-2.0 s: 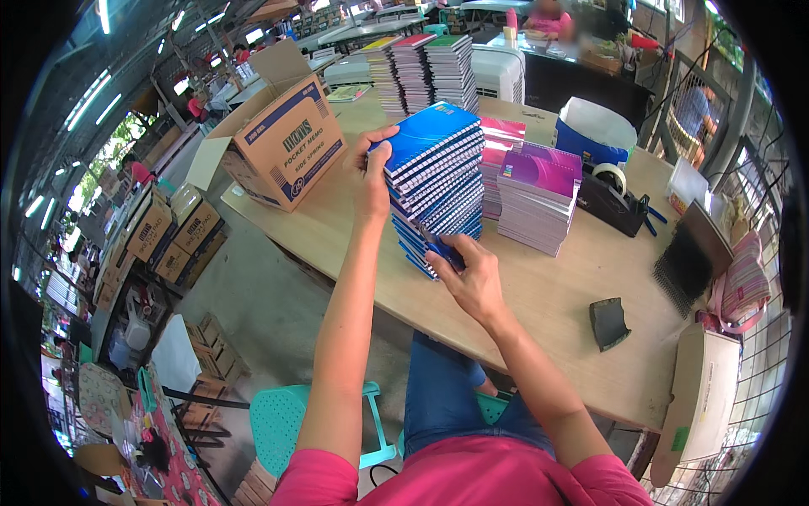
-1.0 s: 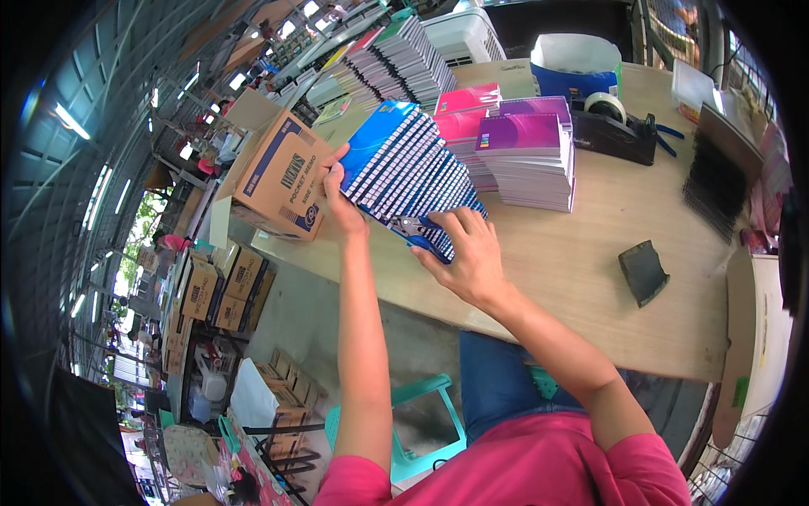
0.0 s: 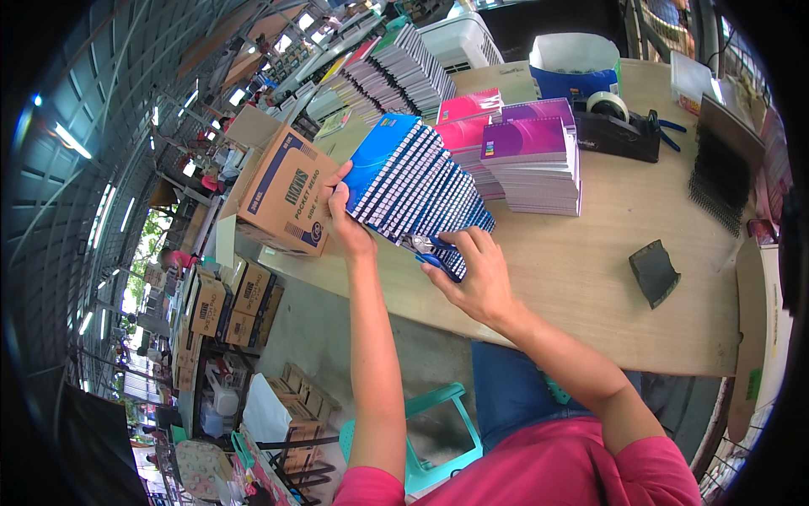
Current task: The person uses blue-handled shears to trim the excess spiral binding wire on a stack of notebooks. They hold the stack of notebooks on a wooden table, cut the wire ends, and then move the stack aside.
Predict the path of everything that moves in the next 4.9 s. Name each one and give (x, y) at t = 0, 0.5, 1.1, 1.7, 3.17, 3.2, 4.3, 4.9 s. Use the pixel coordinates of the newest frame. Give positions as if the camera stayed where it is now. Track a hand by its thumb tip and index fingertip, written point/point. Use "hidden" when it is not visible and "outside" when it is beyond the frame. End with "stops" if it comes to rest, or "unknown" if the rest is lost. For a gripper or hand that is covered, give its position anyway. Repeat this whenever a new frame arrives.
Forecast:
blue-handled shears: (431, 252) (435, 253) (443, 252) (443, 251) (448, 276) (454, 275) (460, 263) (461, 263)
right hand: (430, 269)/(444, 241) (430, 269)/(442, 247) (444, 272)/(453, 239) (444, 263)/(445, 238) (440, 279)/(449, 271) (441, 275)/(449, 271) (456, 275)/(469, 257) (462, 278)/(473, 253)

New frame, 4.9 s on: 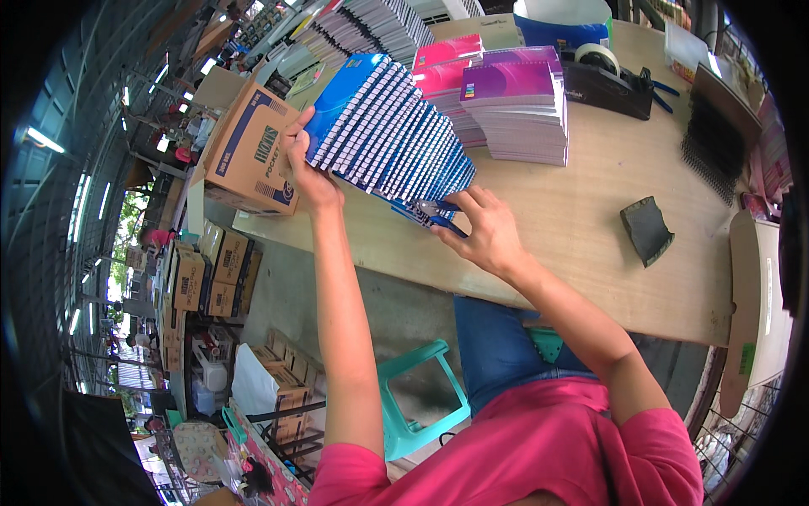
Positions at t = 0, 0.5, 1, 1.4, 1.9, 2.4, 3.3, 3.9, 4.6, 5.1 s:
blue-handled shears: (440, 213) (439, 212) (453, 229) (448, 224) (450, 223) (451, 230) stops
right hand: (441, 228)/(452, 202) (443, 216)/(449, 211) (443, 232)/(452, 225) (442, 237)/(449, 219) (449, 237)/(460, 210) (455, 245)/(465, 219) (451, 243)/(464, 229) stops

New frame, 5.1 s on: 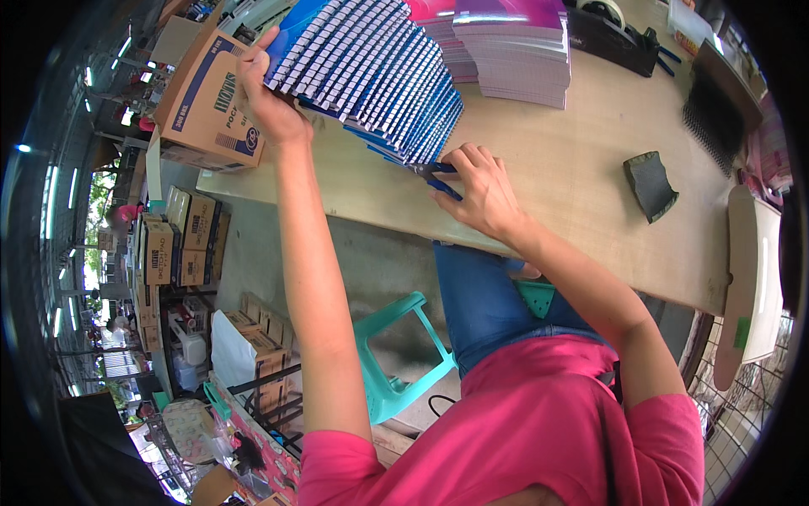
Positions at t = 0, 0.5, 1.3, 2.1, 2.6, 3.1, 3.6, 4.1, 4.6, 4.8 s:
stack of blue spiral notebooks: (364, 70) (367, 80) (369, 83) (371, 82) (368, 84) (370, 83) (367, 85) (366, 87) (357, 71) (378, 66)
blue-handled shears: (435, 175) (444, 168) (450, 171) (463, 167) (446, 164) (451, 166) (450, 162) (447, 169) (530, 174) (551, 178)
left hand: (244, 57)/(269, 29) (245, 55)/(264, 28) (247, 52)/(265, 27) (252, 50)/(268, 25) (250, 53)/(266, 27) (250, 51)/(267, 26) (251, 52)/(268, 28) (251, 48)/(269, 25) (244, 57)/(254, 19) (287, 99)/(316, 82)
right hand: (441, 190)/(449, 163) (440, 178)/(450, 164) (453, 190)/(462, 167) (446, 166)/(467, 173) (446, 179)/(458, 167) (457, 188)/(465, 164) (454, 180)/(467, 165) (454, 181)/(460, 158) (529, 191)/(540, 166) (506, 177)/(514, 144)

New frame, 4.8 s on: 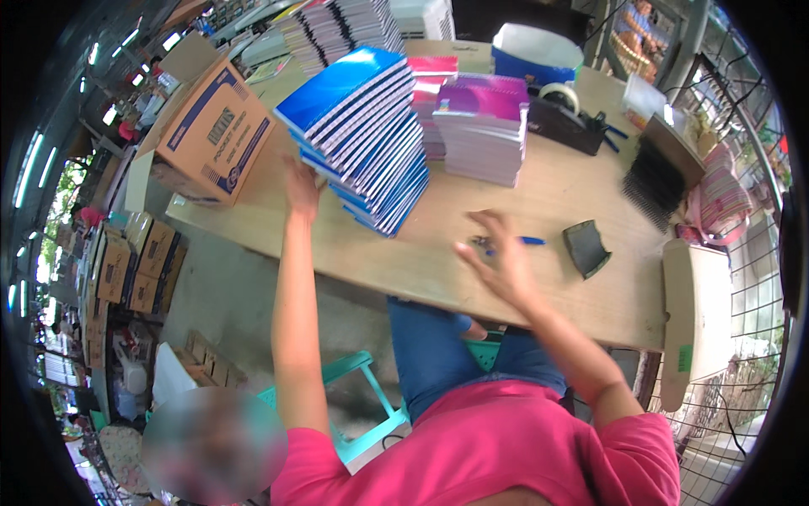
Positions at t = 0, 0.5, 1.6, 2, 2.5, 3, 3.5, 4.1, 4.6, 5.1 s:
blue-handled shears: (501, 243) (501, 243) (501, 243) (501, 243) (494, 244) (487, 246) (436, 230) (399, 230) stops
left hand: (277, 151)/(302, 140) (347, 219)/(355, 205) (346, 206)/(366, 189) (240, 128)/(264, 96) (270, 142)/(275, 122) (303, 238)/(300, 226) (378, 253)/(346, 226) (380, 241)/(366, 236) stops
right hand: (458, 243)/(467, 215) (412, 155)/(394, 166) (404, 127)/(389, 143) (396, 71)/(400, 48) (387, 83)/(390, 73) (491, 267)/(509, 225) (439, 253)/(445, 222) (404, 254)/(421, 225) (399, 257)/(420, 233) (393, 255)/(415, 232)

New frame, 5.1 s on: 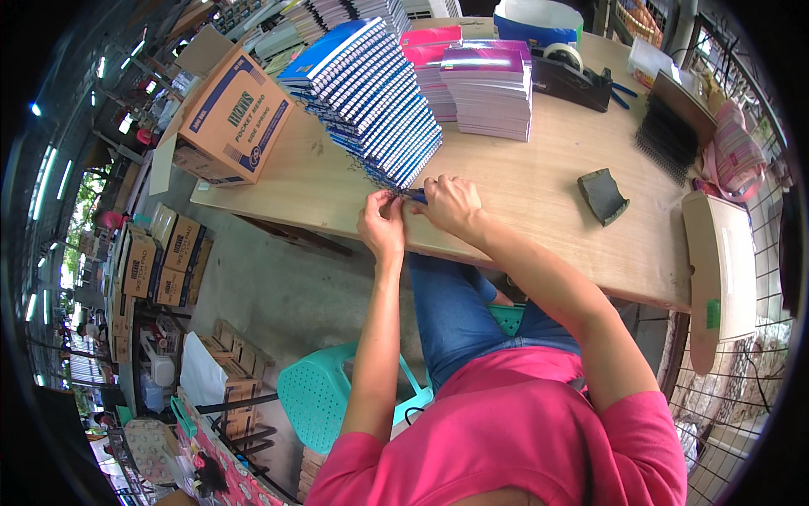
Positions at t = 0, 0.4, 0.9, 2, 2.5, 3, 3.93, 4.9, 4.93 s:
blue-handled shears: (416, 195) (417, 192) (417, 191) (419, 186) (409, 185) (468, 176) (409, 183) stops
bunch of black spiral wire offcuts: (389, 197) (383, 198) (383, 197) (378, 196) (379, 194) (376, 193) (370, 189) stops
left hand: (397, 198)/(386, 194) (394, 199)/(382, 191) (393, 197)/(383, 188) (387, 188)/(383, 183) (386, 187)/(380, 181) (399, 210)/(400, 209) (379, 182)/(374, 181) stops
right hand: (413, 214)/(434, 192) (418, 211)/(438, 186) (417, 210)/(437, 184) (414, 202)/(437, 180) (413, 203)/(426, 180) (450, 189)/(472, 175) (411, 200)/(427, 173) (408, 194)/(427, 175) (409, 194)/(429, 174)

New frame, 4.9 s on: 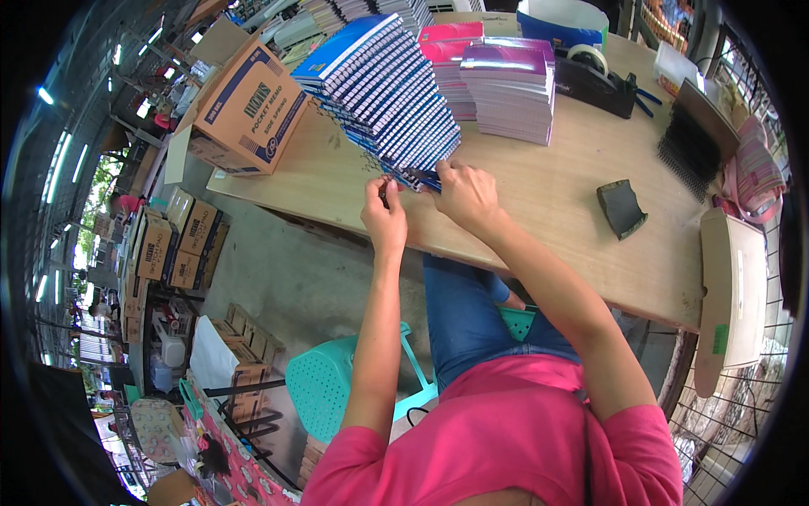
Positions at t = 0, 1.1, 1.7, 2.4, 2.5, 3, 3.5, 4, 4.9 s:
blue-handled shears: (426, 178) (419, 173) (422, 167) (413, 162) (412, 162) (408, 165) (409, 155) (407, 154) (633, 157)
bunch of black spiral wire offcuts: (384, 192) (375, 189) (373, 185) (372, 184) (370, 184) (359, 184) (357, 176) (355, 175) (487, 96)
left hand: (391, 182)/(389, 180) (384, 177)/(381, 175) (382, 171)/(382, 168) (383, 166)/(380, 167) (382, 164)/(379, 166) (373, 165)/(368, 164) (374, 159)/(365, 155) (370, 155)/(362, 153) (468, 73)/(493, 70)
right hand: (425, 193)/(446, 174) (422, 188)/(439, 164) (423, 182)/(443, 159) (428, 175)/(437, 158) (432, 173)/(433, 160) (418, 180)/(428, 158) (411, 170)/(431, 145) (409, 164)/(430, 143) (628, 143)/(617, 148)

